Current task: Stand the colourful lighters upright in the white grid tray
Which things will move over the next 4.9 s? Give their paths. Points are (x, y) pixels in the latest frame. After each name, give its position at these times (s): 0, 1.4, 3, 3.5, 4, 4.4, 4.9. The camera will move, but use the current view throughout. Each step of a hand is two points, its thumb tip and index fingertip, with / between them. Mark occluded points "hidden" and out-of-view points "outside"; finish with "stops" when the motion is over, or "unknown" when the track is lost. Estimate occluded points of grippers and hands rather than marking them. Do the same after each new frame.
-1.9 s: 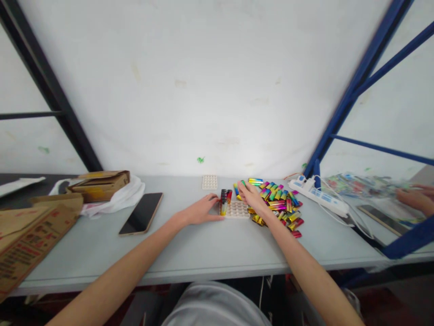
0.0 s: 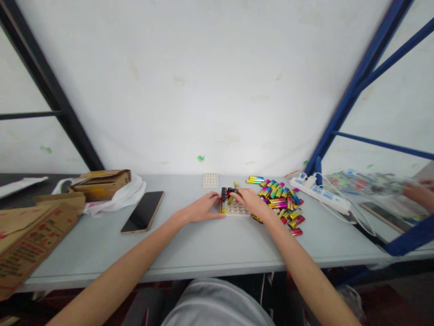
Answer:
blue and gold lighter: (256, 177) hidden (239, 184) (240, 188) (240, 188) (241, 185) (236, 194)

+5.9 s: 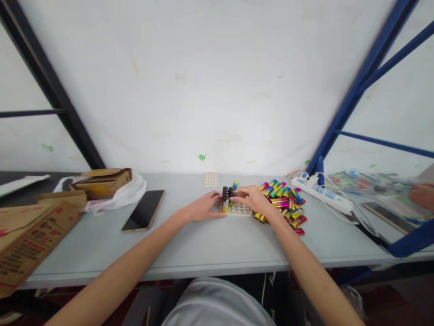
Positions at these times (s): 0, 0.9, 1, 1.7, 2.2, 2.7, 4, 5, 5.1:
silver and gold lighter: hidden (244, 191) (245, 187) (251, 180) (245, 186) (242, 187) (231, 202) stops
blue and gold lighter: (235, 186) (235, 186) (235, 186) (235, 186) (235, 186) (235, 186) (235, 186) (235, 182) (239, 176)
right hand: (231, 199)/(233, 200) (247, 193)/(245, 192) (247, 189)/(246, 189) (248, 175)/(248, 181) (241, 184)/(247, 193) (237, 186)/(244, 194) (229, 201)/(238, 206) (235, 188)/(234, 187) (234, 181)/(236, 181)

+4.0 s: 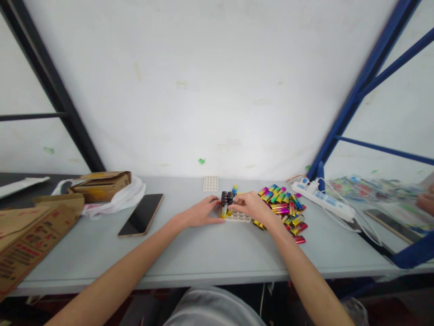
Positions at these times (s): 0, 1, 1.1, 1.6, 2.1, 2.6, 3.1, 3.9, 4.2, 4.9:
blue and gold lighter: (235, 190) (235, 187) (239, 180) (248, 187) (246, 192) (246, 193) (235, 203) (226, 214) stops
green and gold lighter: hidden hidden hidden hidden hidden hidden hidden (245, 196) (245, 196) (249, 185)
right hand: (228, 206)/(237, 211) (234, 192)/(234, 191) (234, 185)/(236, 185) (240, 183)/(244, 195) (238, 187)/(246, 197) (237, 189)/(243, 198) (234, 199)/(235, 204) (249, 189)/(247, 190) (248, 199)/(246, 196) (249, 180)/(249, 185)

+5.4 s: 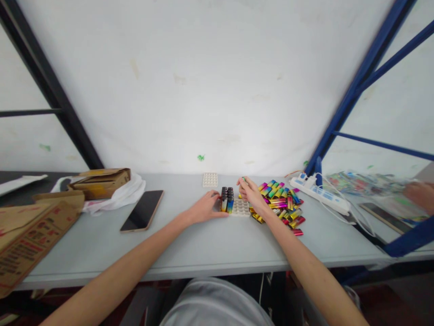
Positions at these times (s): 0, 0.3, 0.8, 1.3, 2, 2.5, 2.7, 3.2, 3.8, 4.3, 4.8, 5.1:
green and gold lighter: (243, 185) (248, 184) (247, 185) (242, 186) (234, 199) stops
green and gold lighter: (246, 198) (246, 198) (246, 198) (246, 198) (246, 198) (246, 198) (246, 196) (245, 182) (251, 183) (249, 188) (246, 185) (237, 199)
right hand: (239, 179)/(239, 186) (240, 180)/(245, 192) (240, 182)/(245, 194) (237, 183)/(237, 190) (232, 200)/(238, 205) (243, 195)/(243, 194) (242, 197)/(243, 197) (244, 180)/(242, 182) (243, 179)/(247, 190) (240, 184)/(247, 195) (239, 183)/(242, 191) (232, 193)/(240, 201)

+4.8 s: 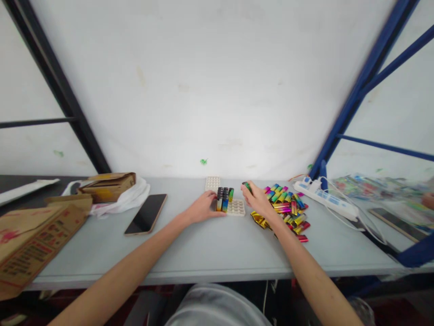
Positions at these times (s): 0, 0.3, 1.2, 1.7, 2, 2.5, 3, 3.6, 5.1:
green and gold lighter: (248, 188) (239, 202) (231, 200) (232, 199) (232, 199) (232, 199) (232, 199) (232, 199) hidden
pink and gold lighter: hidden hidden (265, 192) (265, 192) (262, 191) (258, 183) (246, 185) (244, 194) (231, 203)
right hand: (241, 187)/(244, 194) (233, 196)/(242, 204) (231, 200)/(235, 198) (262, 184)/(264, 181) (258, 193)/(261, 192) (255, 183)/(254, 182) (244, 182)/(241, 182) (239, 192)/(245, 201) (235, 199)/(236, 197)

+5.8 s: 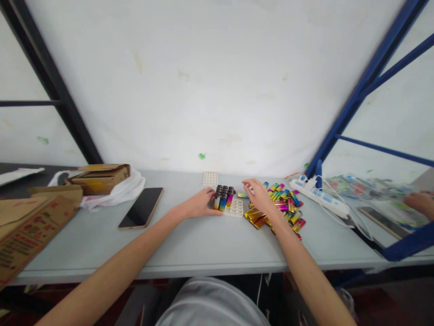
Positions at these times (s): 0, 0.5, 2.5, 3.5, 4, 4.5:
pink and gold lighter: hidden (232, 193) (241, 193) (232, 201) (231, 202) (230, 204)
right hand: (244, 187)/(241, 185) (232, 194)/(228, 192) (227, 197)/(222, 199) (232, 195)/(232, 194) (232, 198)/(232, 196) (245, 185)/(241, 185)

